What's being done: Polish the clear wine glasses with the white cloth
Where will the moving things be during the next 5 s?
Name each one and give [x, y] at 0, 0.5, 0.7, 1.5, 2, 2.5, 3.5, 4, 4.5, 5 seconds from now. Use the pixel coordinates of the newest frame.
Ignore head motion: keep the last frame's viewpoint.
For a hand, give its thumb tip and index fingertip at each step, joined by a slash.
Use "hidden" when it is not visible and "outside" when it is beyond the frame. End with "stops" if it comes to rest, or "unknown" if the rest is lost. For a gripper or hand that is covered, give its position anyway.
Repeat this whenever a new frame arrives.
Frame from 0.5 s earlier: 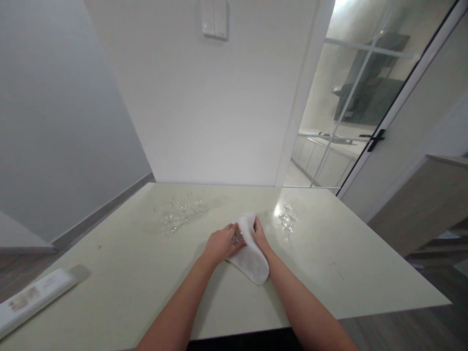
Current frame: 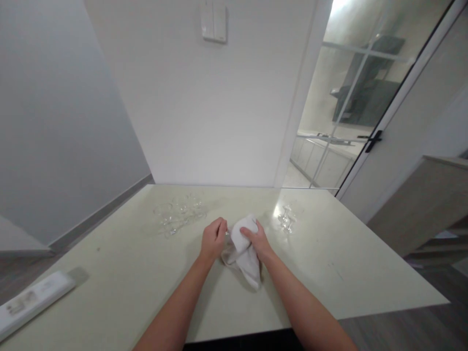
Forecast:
left hand: [227, 223]/[227, 234] [230, 226]/[230, 233] [225, 220]/[225, 232] [232, 230]/[230, 236] [229, 222]/[228, 224] [219, 218]/[221, 229] [221, 221]/[223, 233] [222, 221]/[223, 233] [222, 221]/[223, 234] [219, 218]/[221, 231]
right hand: [245, 227]/[246, 221] [245, 225]/[247, 219] [239, 233]/[245, 221] [250, 221]/[245, 224] [245, 224]/[248, 217] [237, 238]/[242, 219] [242, 238]/[239, 232] [246, 242]/[243, 231] [246, 242]/[241, 233] [238, 241]/[235, 241]

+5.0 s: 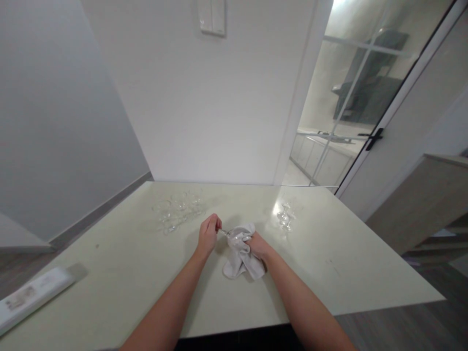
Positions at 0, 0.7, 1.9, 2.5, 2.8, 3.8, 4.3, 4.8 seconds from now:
white cloth: [243, 253] [236, 249] [232, 240] [238, 248] [237, 249] [234, 249] [236, 231] [240, 229]
clear wine glass: [236, 237] [233, 231] [226, 218] [233, 225] [230, 225] [227, 223] [217, 218] [231, 222]
left hand: [218, 216]/[220, 228] [213, 211]/[217, 223] [224, 218]/[228, 212] [232, 223]/[233, 216] [232, 223]/[231, 215] [231, 222]/[229, 216] [215, 212]/[212, 204] [236, 226]/[229, 207]
right hand: [237, 239]/[233, 239] [239, 227]/[235, 226] [247, 221]/[230, 230] [233, 234]/[228, 239] unknown

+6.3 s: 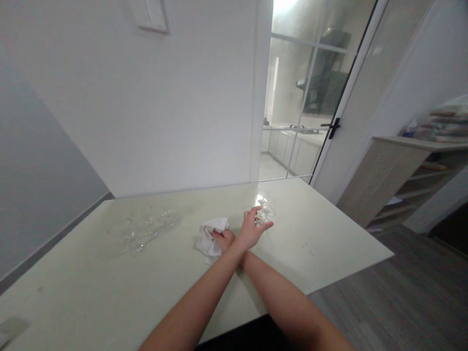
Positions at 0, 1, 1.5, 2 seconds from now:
white cloth: [211, 239] [212, 239] [212, 238] [221, 232]
clear wine glass: [260, 219] [267, 234] [266, 233] [266, 228]
left hand: [271, 223]/[262, 209] [282, 249]/[274, 241] [279, 245]/[274, 238] [220, 226]/[219, 218]
right hand: [210, 233]/[212, 227] [211, 232]/[209, 231] [213, 231]/[211, 232] [219, 227]/[213, 231]

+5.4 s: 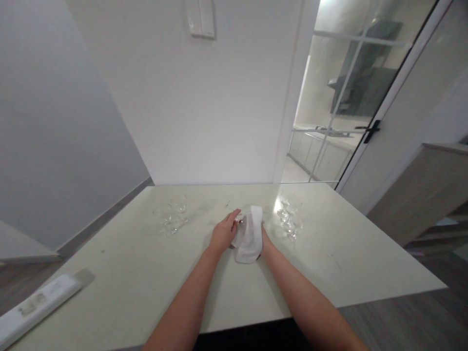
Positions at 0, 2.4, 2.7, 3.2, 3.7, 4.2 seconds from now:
white cloth: [249, 235] [252, 236] [242, 237] [240, 241] stops
clear wine glass: [244, 224] [244, 226] [239, 226] [237, 229] stops
left hand: [239, 226]/[237, 214] [228, 214]/[232, 220] [229, 213]/[231, 219] [225, 211]/[228, 221] [226, 213]/[229, 225] [226, 214]/[227, 225]
right hand: [249, 218]/[245, 223] [248, 220]/[248, 225] [244, 225]/[247, 217] [243, 229]/[244, 220] stops

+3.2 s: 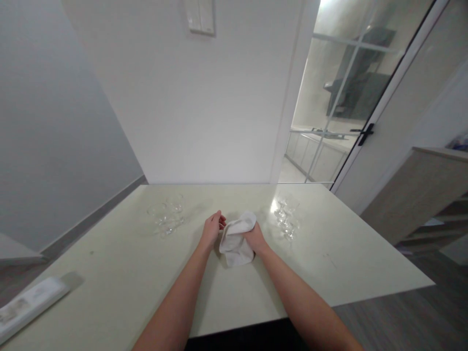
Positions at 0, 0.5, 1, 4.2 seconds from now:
white cloth: [237, 241] [238, 244] [238, 241] [246, 250]
right hand: [239, 229]/[240, 220] [240, 229]/[242, 220] [240, 229]/[239, 218] [241, 235]/[240, 233]

